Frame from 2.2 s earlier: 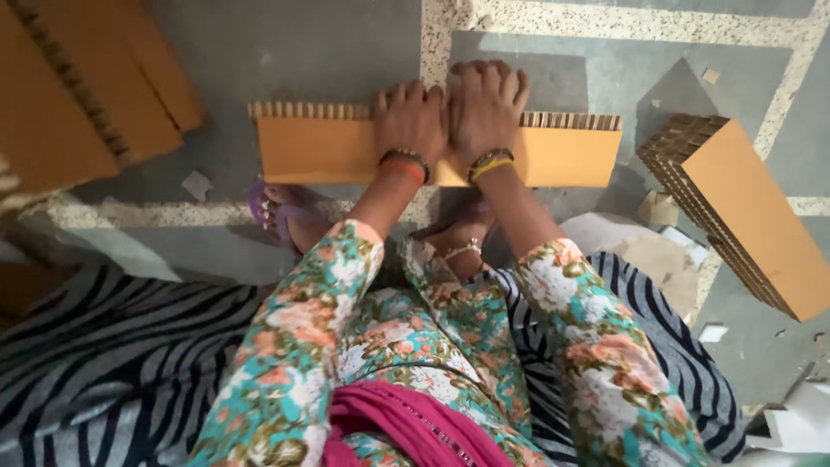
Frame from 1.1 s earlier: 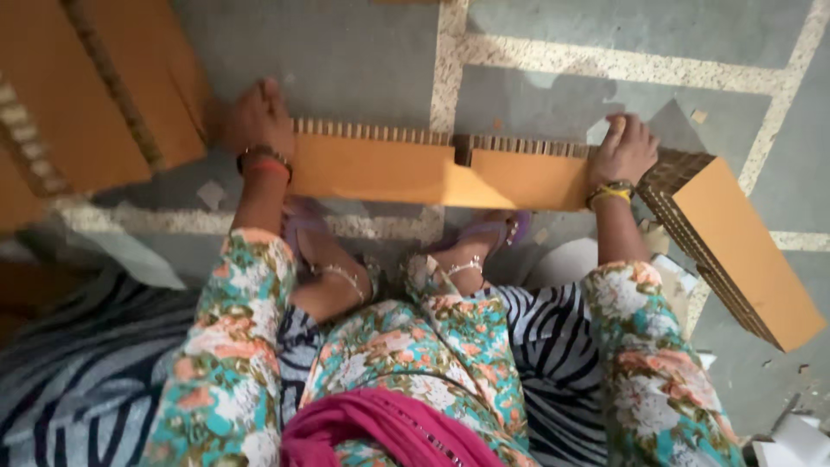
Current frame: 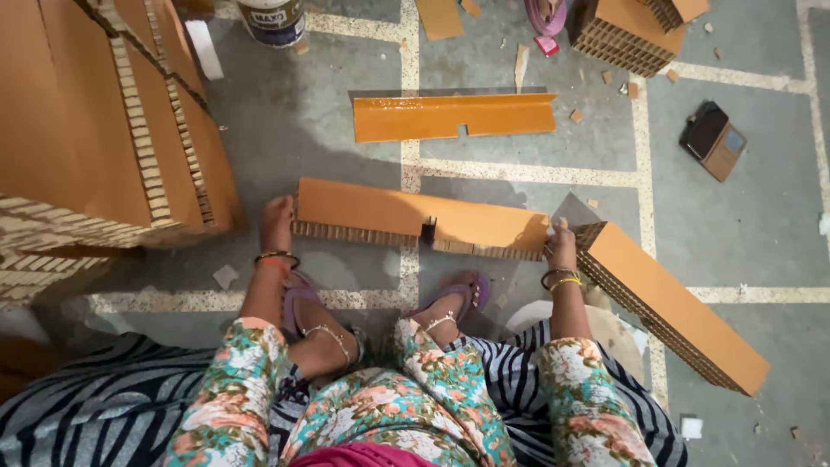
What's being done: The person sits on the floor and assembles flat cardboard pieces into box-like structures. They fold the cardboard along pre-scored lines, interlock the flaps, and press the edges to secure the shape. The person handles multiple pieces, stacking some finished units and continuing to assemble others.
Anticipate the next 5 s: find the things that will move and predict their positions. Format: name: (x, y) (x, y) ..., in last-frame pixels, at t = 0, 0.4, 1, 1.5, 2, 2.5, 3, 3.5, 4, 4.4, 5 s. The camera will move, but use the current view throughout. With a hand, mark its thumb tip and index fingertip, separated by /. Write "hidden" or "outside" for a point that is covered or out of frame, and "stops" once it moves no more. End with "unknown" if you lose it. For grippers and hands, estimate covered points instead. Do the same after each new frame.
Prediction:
notched honeycomb cardboard block with cover: (425, 221) (420, 244) (417, 240) stops
left hand: (290, 194)/(292, 198) (280, 201)/(275, 217) (283, 211)/(284, 220) (414, 215)/(406, 223) (420, 210)/(412, 221) (353, 207)/(343, 215) (322, 197)/(319, 204) (334, 203)/(328, 206) (425, 220)/(414, 222) (426, 216)/(413, 217) (339, 214)/(328, 209)
right hand: (566, 203)/(550, 212) (547, 225)/(550, 236) (539, 224)/(542, 223) (426, 219)/(430, 222) (424, 211)/(427, 218) (474, 222)/(471, 217) (510, 219)/(505, 223) (499, 223)/(500, 224) (428, 225)/(430, 220) (427, 223)/(431, 217) (506, 222)/(506, 223)

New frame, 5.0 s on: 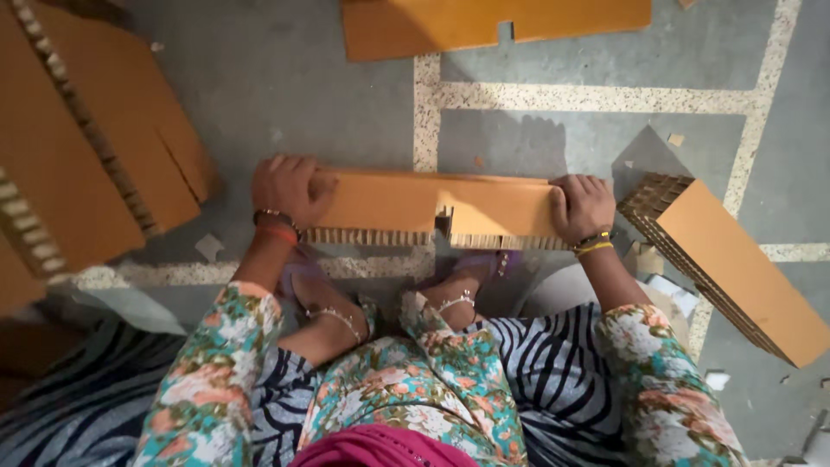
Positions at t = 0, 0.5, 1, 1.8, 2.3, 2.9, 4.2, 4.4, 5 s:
left hand: (334, 181)/(319, 172) (334, 177)/(318, 174) (443, 197)/(432, 174) (442, 194)/(428, 178) (318, 162)/(304, 175) (318, 158)/(307, 172) (363, 170)/(367, 164) (314, 159)/(307, 169) (316, 154)/(310, 160)
right hand: (555, 189)/(556, 186) (556, 187)/(554, 187) (445, 185)/(449, 180) (445, 181)/(449, 178) (570, 189)/(563, 188) (567, 188)/(565, 187) (487, 188)/(494, 175) (569, 185)/(564, 185) (570, 184)/(566, 185)

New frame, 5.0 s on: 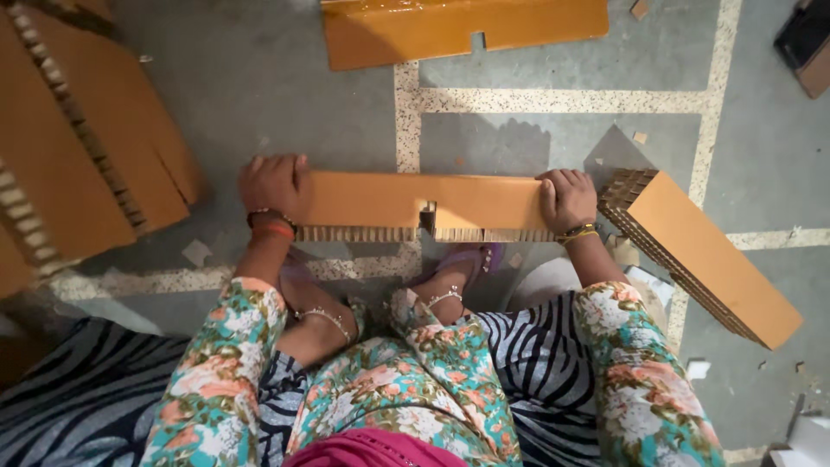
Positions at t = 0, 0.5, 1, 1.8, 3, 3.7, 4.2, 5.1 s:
notched honeycomb cardboard block with cover: (423, 205) (414, 205) (415, 205) (422, 207) (415, 204) (414, 203) (412, 202) (418, 229)
left hand: (302, 158)/(296, 166) (436, 188)/(424, 177) (433, 182)/(424, 174) (297, 163)/(291, 168) (388, 218)/(391, 176) (369, 236)/(362, 166) (323, 232)/(310, 168) (364, 251)/(356, 188)
right hand: (545, 181)/(541, 182) (436, 192)/(438, 173) (433, 183)/(436, 175) (552, 174)/(545, 178) (403, 236)/(409, 174) (425, 237)/(441, 167) (497, 238)/(517, 172) (495, 263)/(515, 205)

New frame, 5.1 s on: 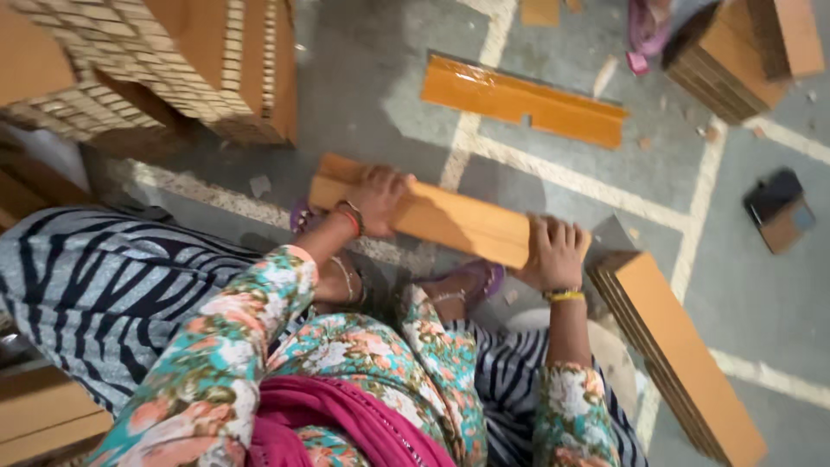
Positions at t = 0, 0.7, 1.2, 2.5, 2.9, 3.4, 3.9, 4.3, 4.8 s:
notched honeycomb cardboard block with cover: (447, 221) (408, 120) hidden hidden hidden hidden hidden hidden hidden
honeycomb cardboard block: (680, 359) (680, 359) (680, 359) (680, 347) (627, 298) (442, 209) stops
folded orange cardboard strip with notch: (524, 102) (524, 102) (524, 102) (524, 102) (524, 102) (524, 102) (516, 105) (509, 123) (510, 124)
left hand: (394, 233)/(409, 177) (339, 243)/(331, 156) (119, 151)/(66, 114) (277, 181)/(258, 165) (345, 247)/(340, 229) (390, 283)/(396, 264) (395, 252)/(398, 240) (392, 251)/(379, 240) (387, 276)/(365, 275)
right hand: (502, 264)/(530, 213) (697, 230)/(719, 229) (610, 210)/(626, 206) (622, 334)/(681, 299) (565, 288)/(602, 247) (400, 195)/(412, 150) (453, 130)/(473, 67) (450, 121)/(461, 85) (450, 150)/(444, 103)

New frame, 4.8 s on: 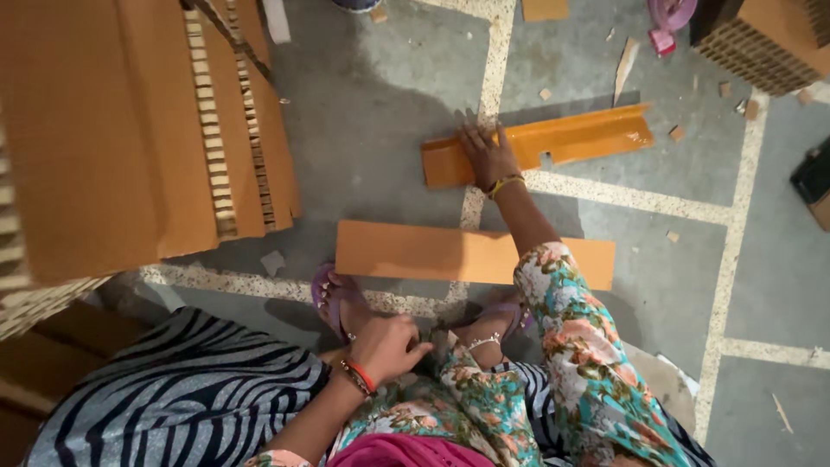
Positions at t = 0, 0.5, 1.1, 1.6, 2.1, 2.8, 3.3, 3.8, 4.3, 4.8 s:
honeycomb cardboard block: (475, 256) (475, 256) (475, 256) (477, 262) (545, 203) (550, 197) stops
folded orange cardboard strip with notch: (538, 144) (492, 188) (465, 258) (457, 238) (446, 248) (403, 407) (458, 365) (500, 352) (483, 339) (470, 329)
left hand: (430, 348)/(407, 347) (428, 307)/(387, 250) (381, 309)/(377, 286) (366, 326)/(384, 294) (297, 431)/(314, 322) outside/(377, 391) outside/(504, 454) outside/(550, 462) (489, 449)/(585, 396) (471, 406)/(467, 290)
right hand: (471, 176)/(460, 128) (426, 216)/(440, 169) (419, 301)/(416, 274) (467, 295)/(488, 240) (540, 231)/(568, 180) (440, 449)/(436, 368) (451, 445)/(452, 417) (497, 401)/(503, 382) (491, 361)/(498, 335) (469, 373)/(475, 331)

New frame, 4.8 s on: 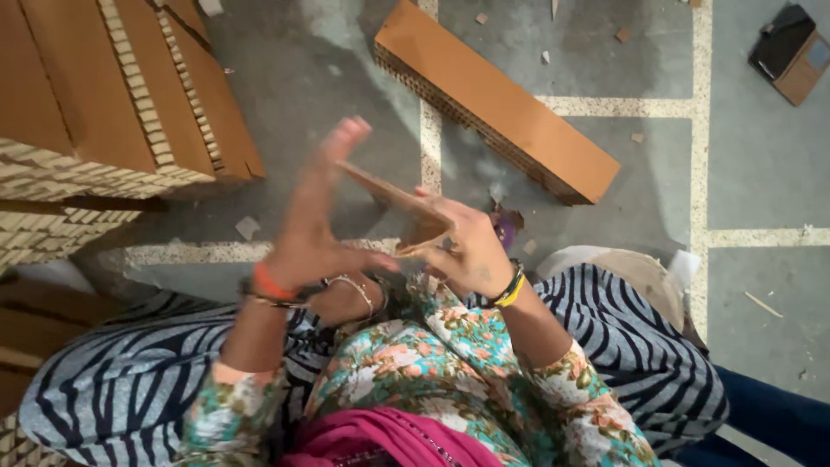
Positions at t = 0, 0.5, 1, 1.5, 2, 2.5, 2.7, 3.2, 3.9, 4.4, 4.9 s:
folded orange cardboard strip with notch: (412, 218) (401, 227) (412, 220) (415, 207) (442, 214) (421, 187) (429, 210) (433, 230) (421, 235) (418, 215) (431, 234)
left hand: (401, 262)/(360, 133) (392, 246)/(374, 176) (394, 221)/(382, 197) (398, 235)/(374, 179) (409, 199)/(391, 196) (408, 240)/(375, 170) (409, 235)/(384, 181) (403, 215)/(385, 192) (393, 239)/(385, 214) (398, 238)/(376, 194) (395, 242)/(376, 202)
right hand: (414, 256)/(413, 215) (402, 249)/(393, 196) (409, 230)/(407, 200) (420, 239)/(412, 209) (415, 209)/(412, 192) (417, 235)/(408, 228) (411, 238)/(404, 227) (412, 245)/(406, 213) (401, 246)/(391, 226) (396, 239)/(401, 214) (411, 244)/(409, 229)

